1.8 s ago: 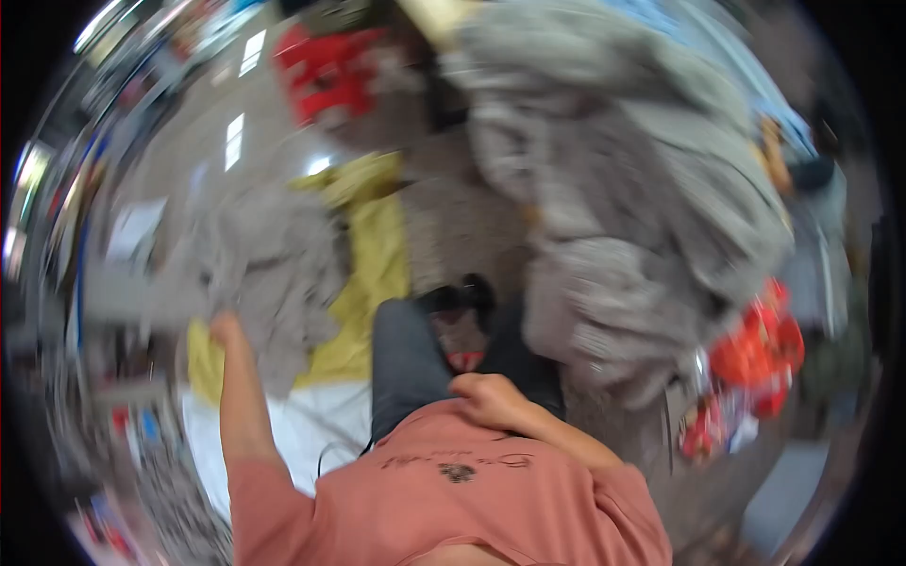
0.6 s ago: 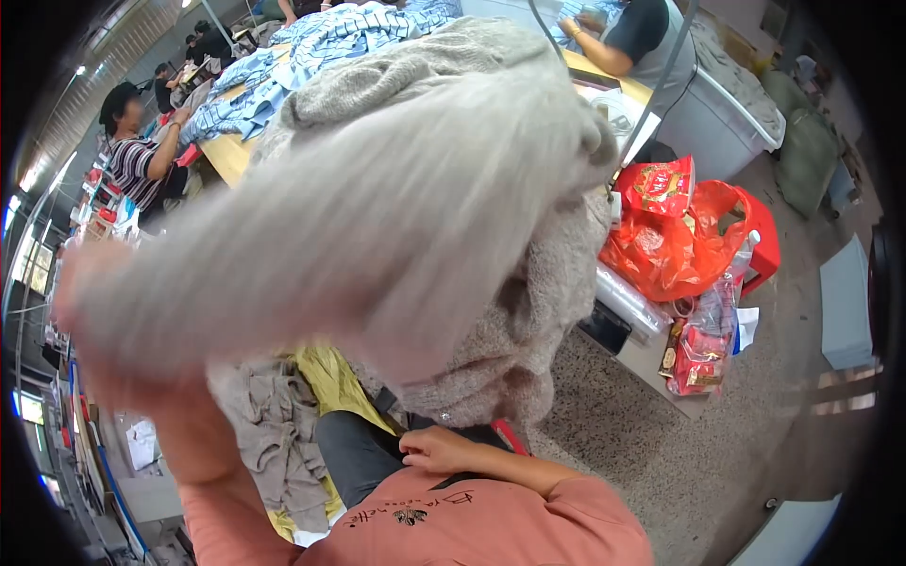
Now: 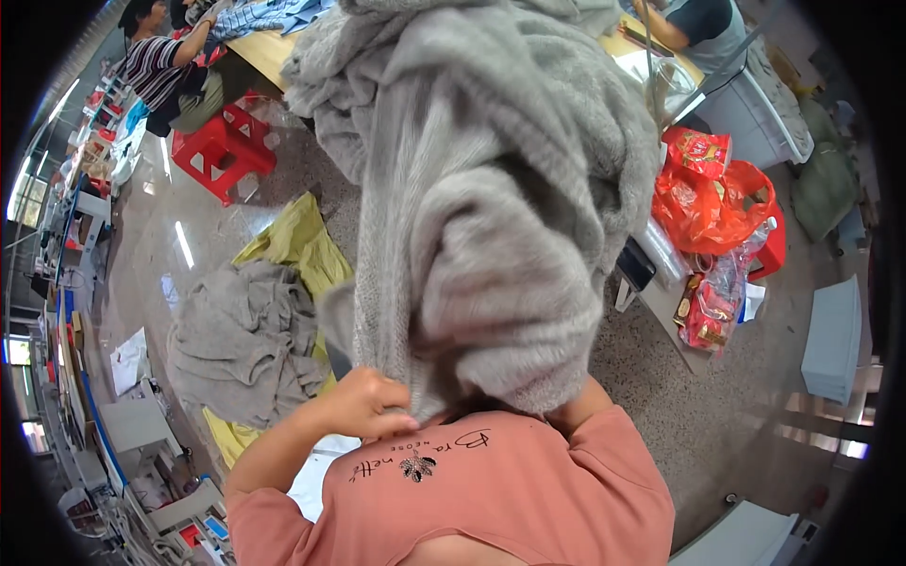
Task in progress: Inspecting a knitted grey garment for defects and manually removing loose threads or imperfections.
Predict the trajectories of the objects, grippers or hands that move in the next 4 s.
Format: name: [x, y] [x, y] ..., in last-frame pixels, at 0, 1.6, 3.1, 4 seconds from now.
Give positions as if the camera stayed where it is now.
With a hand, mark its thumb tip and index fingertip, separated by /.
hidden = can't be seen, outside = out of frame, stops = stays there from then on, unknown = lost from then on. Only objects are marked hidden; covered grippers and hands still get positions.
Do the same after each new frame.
grey knitted cardigan: [474, 248] [358, 445] [410, 364] [418, 367]

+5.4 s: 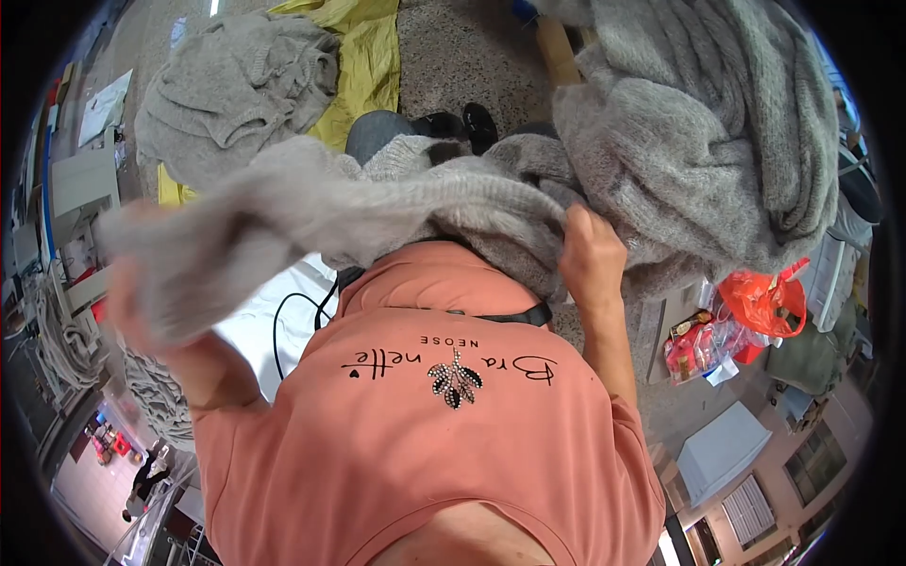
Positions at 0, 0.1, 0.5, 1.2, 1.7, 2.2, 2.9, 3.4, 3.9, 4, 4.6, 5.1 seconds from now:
grey knitted cardigan: [425, 205] [466, 210] [468, 184] [454, 179] [448, 182] [446, 182] [447, 181] [453, 179] [455, 178] [457, 175] [461, 179] [452, 175]
left hand: [174, 262]/[179, 203] [328, 209]/[353, 163] [509, 213]/[514, 214] [479, 218]/[482, 215] [461, 217]/[467, 213] [455, 217]/[468, 206] [443, 215]/[447, 208] [469, 217]/[472, 210] [477, 221]/[479, 218] [467, 212]/[472, 209] [485, 197]/[484, 202] [475, 220]/[478, 213]
right hand: [574, 225]/[575, 215] [587, 243]/[585, 230] [528, 253]/[523, 240] [506, 229]/[500, 213] [491, 233]/[476, 215] [489, 222]/[494, 216] [537, 200]/[527, 187] [511, 219]/[518, 173] [483, 216]/[484, 208] [493, 214]/[496, 205] [549, 250]/[541, 239] [502, 232]/[493, 221]

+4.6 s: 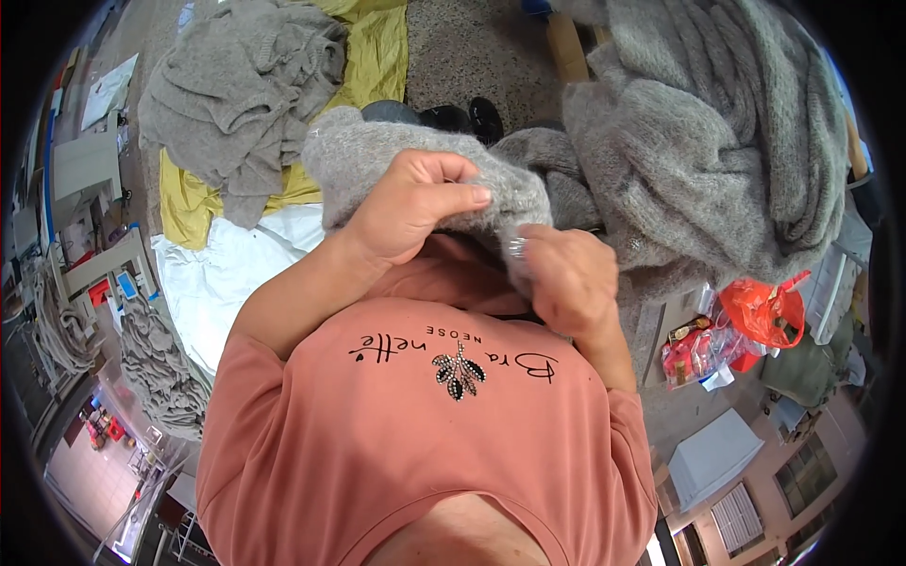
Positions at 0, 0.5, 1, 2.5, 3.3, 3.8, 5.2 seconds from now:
left hand: [483, 192]/[483, 197] [474, 215]/[477, 208] [462, 213]/[462, 205] [466, 192]/[463, 188] [460, 199]/[455, 191] [472, 214]/[478, 200] [453, 200]/[451, 206]
right hand: [546, 248]/[538, 236] [501, 227]/[491, 216] [495, 218]/[481, 209] [494, 226]/[493, 204] [487, 214]/[482, 189] [509, 226]/[507, 203] [449, 224]/[459, 228]

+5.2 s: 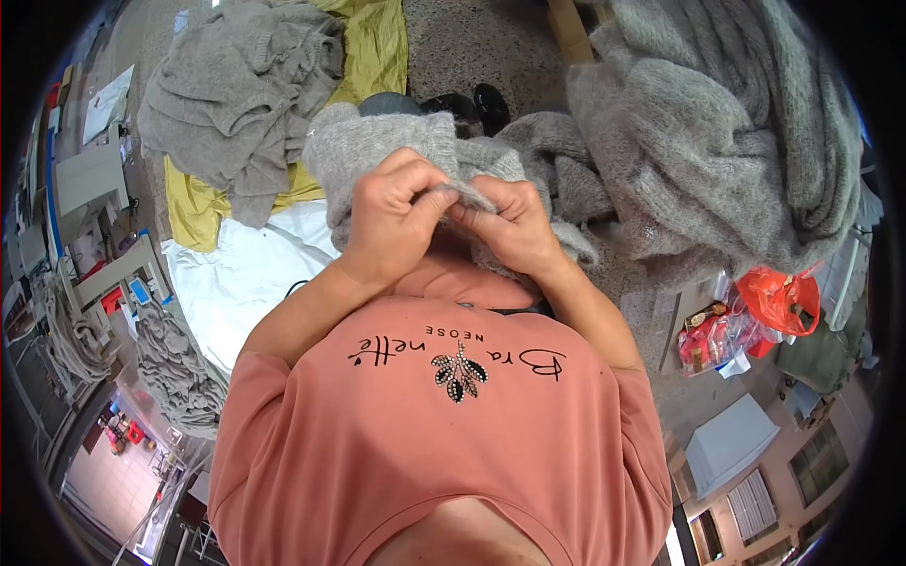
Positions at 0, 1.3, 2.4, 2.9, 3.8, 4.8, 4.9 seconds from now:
left hand: [455, 193]/[454, 200] [499, 187]/[490, 208] [460, 216]/[467, 207] [463, 205]/[468, 201] [469, 214]/[466, 194] [475, 233]/[476, 231] [469, 224]/[474, 221]
right hand: [453, 217]/[464, 221] [506, 235]/[496, 220] [494, 223]/[487, 212] [498, 225]/[489, 208] [492, 208]/[496, 189] [497, 232]/[507, 234] [499, 225]/[510, 228]

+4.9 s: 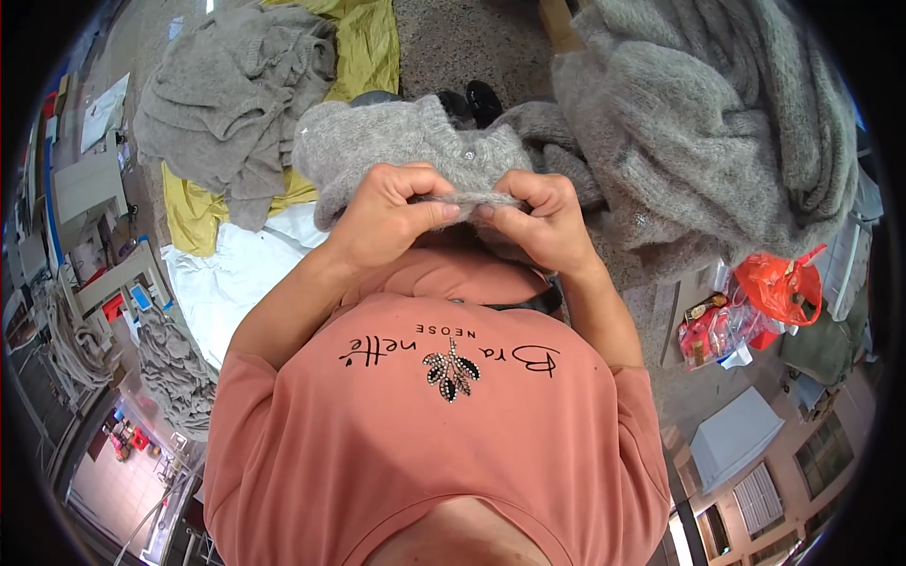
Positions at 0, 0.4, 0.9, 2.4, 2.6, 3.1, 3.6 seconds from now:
grey knitted cardigan: [450, 163] [451, 162] [451, 159] [435, 155] stops
left hand: [453, 216]/[458, 213] [449, 196]/[444, 205] [409, 170]/[409, 192] [453, 219]/[461, 210] [445, 223]/[450, 219] [449, 202]/[450, 201] [449, 195]/[447, 195]
right hand: [483, 217]/[495, 219] [464, 222]/[474, 225] [514, 209]/[506, 184] [493, 223]/[469, 207] [486, 229]/[463, 215] [485, 231]/[466, 202] [479, 224]/[477, 216]

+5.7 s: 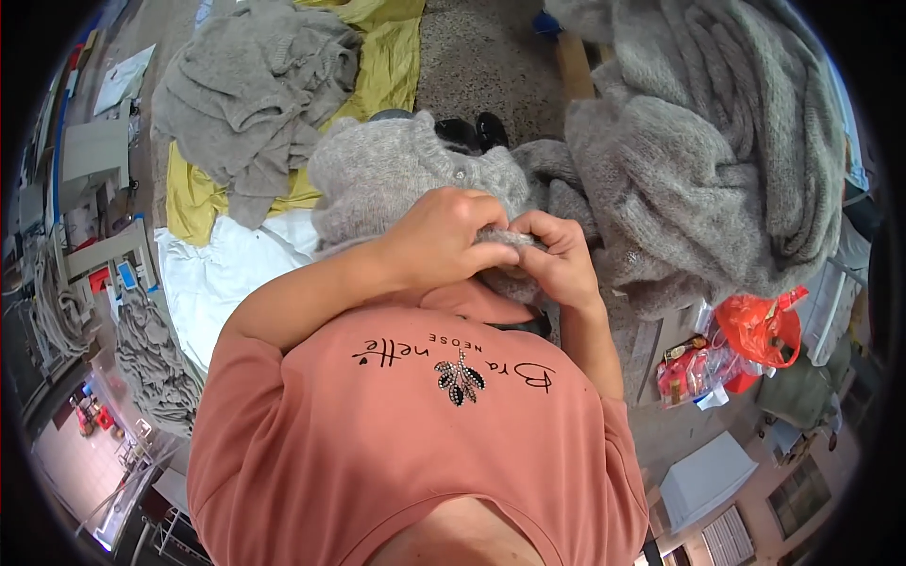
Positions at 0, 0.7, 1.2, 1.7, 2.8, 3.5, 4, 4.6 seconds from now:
left hand: [488, 241]/[490, 223] [463, 201]/[465, 205] [471, 199]/[467, 208] [469, 212]/[465, 221] [460, 219]/[456, 227] [464, 206]/[464, 217] [458, 196]/[468, 209] [466, 203]/[478, 197]
right hand: [512, 257]/[510, 243] [486, 219]/[487, 224] [475, 221]/[480, 227] [471, 225]/[480, 230] [477, 227]/[471, 230] [483, 223]/[485, 235] [483, 225]/[476, 230] [502, 239]/[491, 209]

